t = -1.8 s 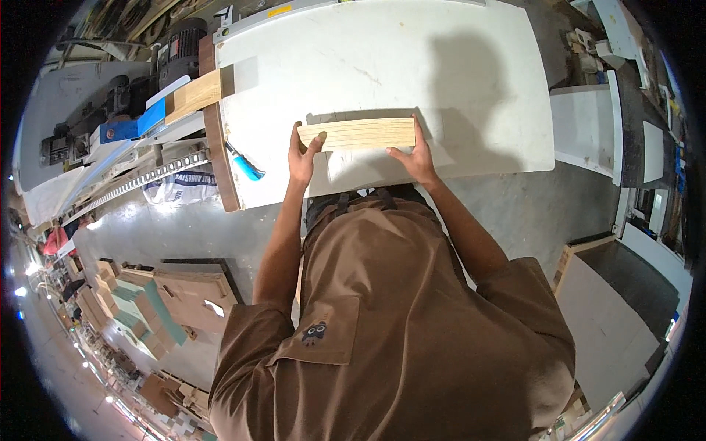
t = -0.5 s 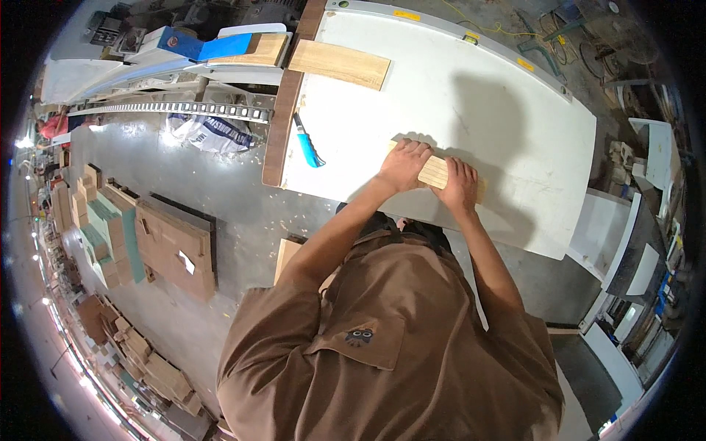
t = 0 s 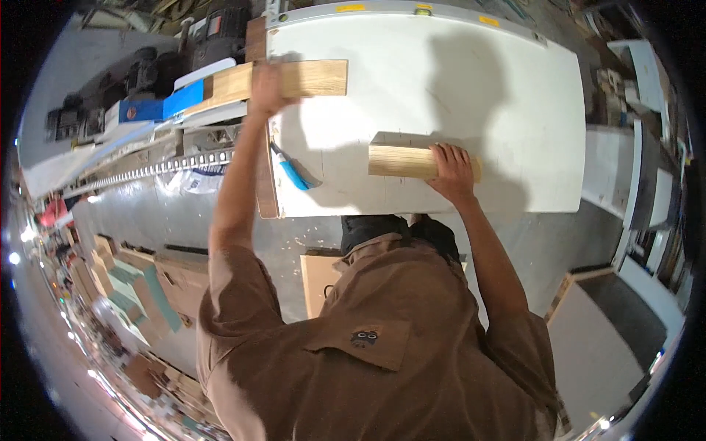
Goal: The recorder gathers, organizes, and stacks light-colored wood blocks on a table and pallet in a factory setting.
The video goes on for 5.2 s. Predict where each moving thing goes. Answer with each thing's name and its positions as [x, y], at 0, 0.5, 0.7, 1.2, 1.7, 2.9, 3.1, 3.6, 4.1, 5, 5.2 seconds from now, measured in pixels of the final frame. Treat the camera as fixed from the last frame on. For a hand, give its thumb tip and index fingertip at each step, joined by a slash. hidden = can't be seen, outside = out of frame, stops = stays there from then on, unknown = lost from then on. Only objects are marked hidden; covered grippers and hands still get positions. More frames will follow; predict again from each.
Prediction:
light wood board: [309, 78] [309, 78] [315, 76] [354, 100] hidden hidden hidden hidden hidden hidden hidden
light wood board: [234, 84] [248, 76] [291, 74] [371, 101] hidden hidden hidden hidden hidden hidden hidden
left hand: [301, 99]/[279, 59] [261, 93]/[259, 57] [288, 94]/[289, 52] [338, 96]/[334, 81] [401, 144]/[398, 135] [370, 146]/[342, 122] [411, 173]/[388, 116] [423, 176]/[411, 127] [423, 174]/[417, 137] [424, 180]/[420, 133] [382, 152]/[372, 106]
right hand: [430, 173]/[435, 147] [427, 169]/[430, 145] [428, 168]/[428, 147] [419, 163]/[423, 141] [417, 169]/[426, 132] [440, 177]/[481, 140] [437, 181]/[472, 134] [415, 172]/[425, 129] [425, 172]/[430, 135] [429, 173]/[435, 133] [429, 172]/[436, 135]

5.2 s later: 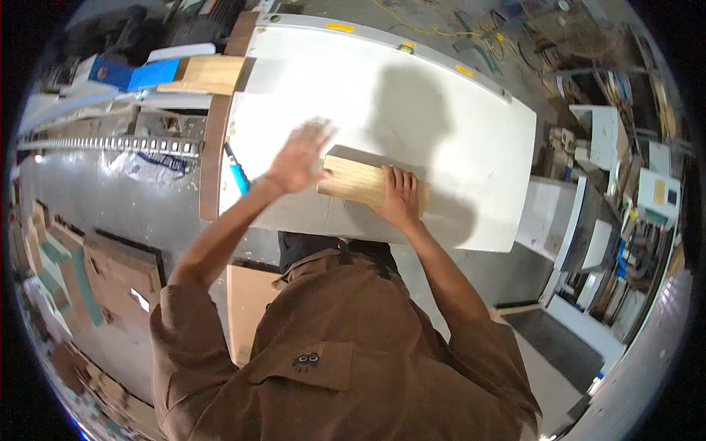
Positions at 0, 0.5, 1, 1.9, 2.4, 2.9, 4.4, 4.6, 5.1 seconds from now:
stack of light wood boards: [373, 185] [362, 183] [365, 183] [361, 174] [364, 172] [364, 174] [372, 178] [375, 199] [423, 233]
light wood board: [207, 74] [220, 67] [363, 123] hidden hidden hidden hidden hidden hidden
left hand: [334, 174]/[336, 128] [212, 91]/[226, 50] [359, 147]/[382, 112] [319, 153]/[309, 137] [320, 154]/[315, 143] [321, 156]/[315, 141] [306, 198]/[306, 187] [342, 218]/[337, 195] [412, 254]/[412, 227]
right hand: [374, 201]/[388, 167] [367, 196]/[378, 167] [368, 197]/[377, 165] [378, 202]/[423, 171] [379, 204]/[425, 174] [378, 205]/[421, 173] [376, 205]/[387, 160] [382, 217]/[398, 178] [438, 241]/[428, 219]

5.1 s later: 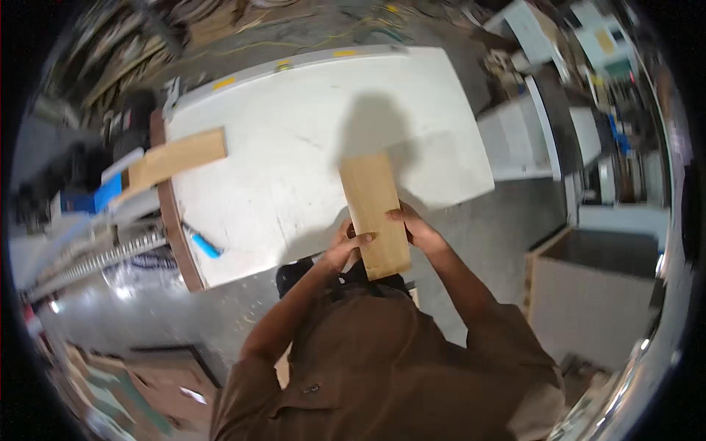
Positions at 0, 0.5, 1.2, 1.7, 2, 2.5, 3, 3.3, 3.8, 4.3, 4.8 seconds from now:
stack of light wood boards: [375, 215] [424, 222] [443, 189] [442, 190] [443, 191] [443, 175] [445, 174] [445, 174] [453, 171] [460, 169] [461, 169]
left hand: [372, 239]/[367, 216] [406, 231]/[406, 228] [432, 191]/[427, 193] [430, 192]/[429, 194] [433, 197]/[421, 201] [395, 187]/[384, 188] [332, 207]/[334, 211] [341, 208]/[344, 211] [342, 214]/[346, 216] [348, 212]/[349, 215] [336, 217]/[341, 219]
right hand: [389, 214]/[375, 200] [432, 228]/[417, 220] [450, 220]/[441, 215] [450, 220]/[441, 217] [451, 224]/[444, 218] [442, 212]/[441, 204] [452, 206]/[444, 201] [453, 206]/[445, 200] [459, 202]/[457, 205] [470, 199]/[463, 195] [474, 201]/[462, 195]

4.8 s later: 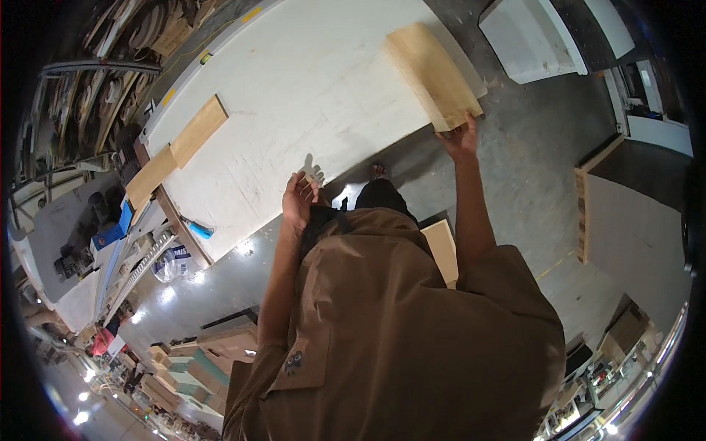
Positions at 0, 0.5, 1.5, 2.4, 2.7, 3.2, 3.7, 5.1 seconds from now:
light wood board: [199, 130] [199, 130] [220, 113] [203, 130] [179, 137] [189, 130] [200, 142] hidden
light wood board: [150, 176] [150, 176] [150, 176] [150, 150] [170, 146] [175, 143] [189, 152] hidden
light wood board: hidden hidden [96, 211] [96, 211] [96, 211] [96, 211] [96, 211] [141, 223]
left hand: [294, 174]/[307, 172] [271, 159]/[285, 154] [227, 132]/[221, 97] [205, 145]/[206, 102] [184, 155]/[182, 114] [190, 154]/[194, 110] [216, 158]/[215, 120] [217, 186]/[214, 192]
right hand: [468, 112]/[455, 108] [451, 161]/[445, 168] [407, 229]/[406, 226] [377, 196]/[381, 189] [390, 239]/[390, 234] [379, 216]/[381, 208] [326, 197]/[332, 182] [245, 180]/[257, 163]

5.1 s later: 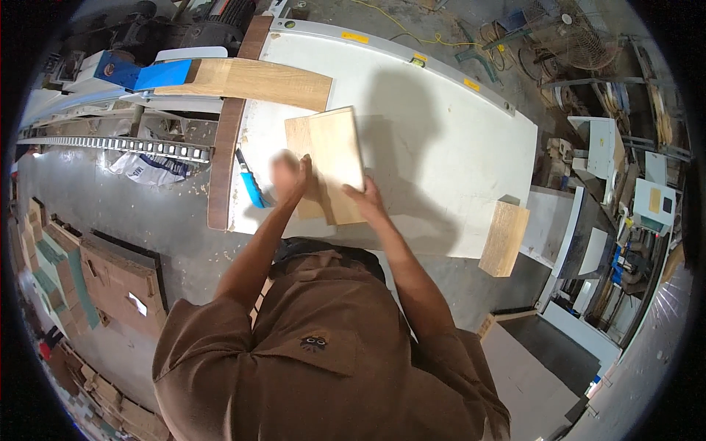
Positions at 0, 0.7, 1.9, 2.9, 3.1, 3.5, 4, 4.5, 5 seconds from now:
light wood board: [278, 84] [278, 84] [310, 89] [282, 85] [293, 101] hidden hidden hidden hidden
light wood board: [204, 77] [204, 77] [204, 77] [258, 78] [298, 100] hidden hidden hidden hidden
light wood board: hidden hidden hidden [251, 81] [251, 81] [251, 81] [230, 74] [371, 130] hidden
stack of light wood boards: [338, 165] [349, 178] [356, 197] [349, 197] [350, 199] [361, 198] [353, 198] [356, 199] [370, 195]
left hand: [307, 159]/[288, 156] [341, 184]/[328, 177] [337, 110]/[319, 81] [293, 84]/[282, 55] [319, 101]/[303, 90] [360, 154]/[357, 154] [216, 98]/[232, 48] [348, 141]/[362, 102] [355, 178]/[351, 166]
right hand: [345, 186]/[356, 178] [353, 185]/[367, 178] [357, 207]/[364, 189] [351, 202]/[351, 182] [346, 205]/[353, 183] [358, 195]/[362, 173] [348, 205]/[357, 182] [351, 200]/[359, 182] [353, 199]/[363, 176]

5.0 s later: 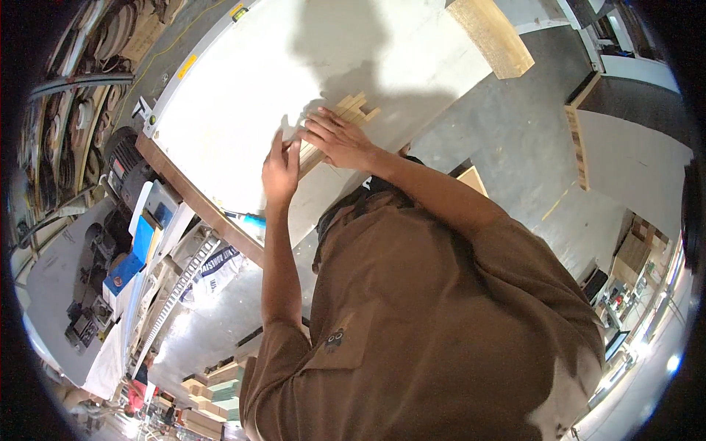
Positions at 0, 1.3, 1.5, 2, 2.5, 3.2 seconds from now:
stack of light wood boards: [325, 135] [319, 140] [314, 146] [317, 146] [346, 131] [465, 39]
left hand: [295, 141]/[287, 135] [290, 184]/[265, 170] [299, 184]/[262, 176] [291, 203]/[263, 201] [336, 167]/[317, 155] [462, 45]/[448, 39]
right hand: [321, 150]/[302, 131] [356, 128]/[359, 88] [339, 128]/[345, 66] [328, 142]/[306, 125] [361, 145]/[353, 114] [503, 78]/[486, 74]

